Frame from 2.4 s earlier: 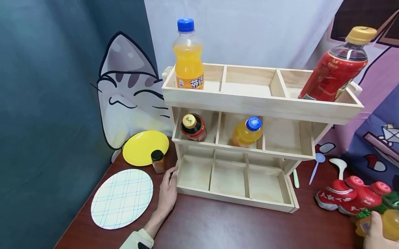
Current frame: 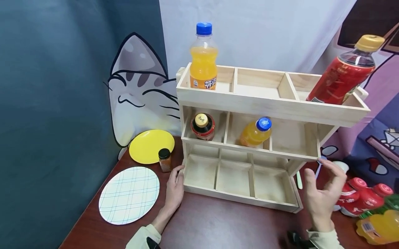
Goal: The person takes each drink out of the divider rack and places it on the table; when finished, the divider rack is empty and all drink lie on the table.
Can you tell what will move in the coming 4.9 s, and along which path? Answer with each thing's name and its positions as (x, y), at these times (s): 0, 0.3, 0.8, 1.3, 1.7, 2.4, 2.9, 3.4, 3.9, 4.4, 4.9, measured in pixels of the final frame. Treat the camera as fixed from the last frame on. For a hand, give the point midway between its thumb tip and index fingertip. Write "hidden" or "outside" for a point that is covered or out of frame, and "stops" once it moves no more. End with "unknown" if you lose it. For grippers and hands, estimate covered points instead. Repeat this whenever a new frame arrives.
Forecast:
orange soda bottle with blue cap: (255, 133) (255, 133) (255, 133) (254, 133) (255, 134) (261, 134) (263, 138) (236, 150) (193, 177) (185, 196) (190, 204)
right hand: (318, 166) (296, 147) (263, 132) (252, 134) (253, 133) (259, 131) (261, 134) (231, 146) (187, 176) (181, 200) (184, 204)

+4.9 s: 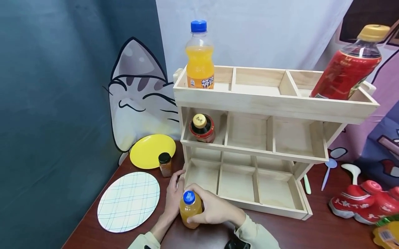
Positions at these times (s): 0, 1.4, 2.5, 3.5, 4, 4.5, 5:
orange soda bottle with blue cap: (191, 209) (240, 214) (313, 222) (356, 222) (370, 223) (381, 226) (384, 225)
right hand: (184, 209) (236, 212) (315, 217) (364, 215) (382, 216) (394, 220) (396, 220)

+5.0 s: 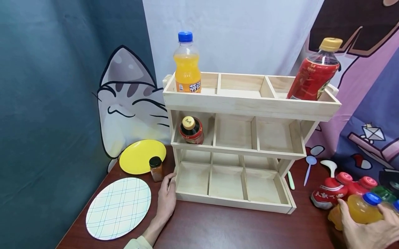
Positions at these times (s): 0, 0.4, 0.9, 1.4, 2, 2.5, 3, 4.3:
orange soda bottle with blue cap: (355, 211) (356, 212) (345, 212) stops
right hand: (366, 205) (368, 206) (314, 178) (256, 158) (214, 143) (194, 133) stops

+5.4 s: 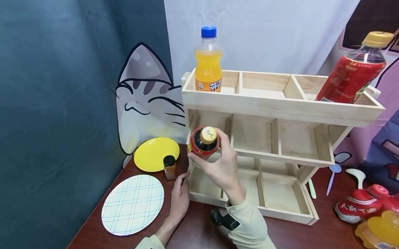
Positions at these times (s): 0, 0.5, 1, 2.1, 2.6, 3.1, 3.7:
red-labeled tea bottle with yellow cap: (203, 143) (190, 158) (189, 177) (192, 216) (201, 216) (229, 219) (266, 224)
right hand: (198, 143) (184, 156) (184, 172) (184, 214) (197, 214) (226, 214) (265, 219)

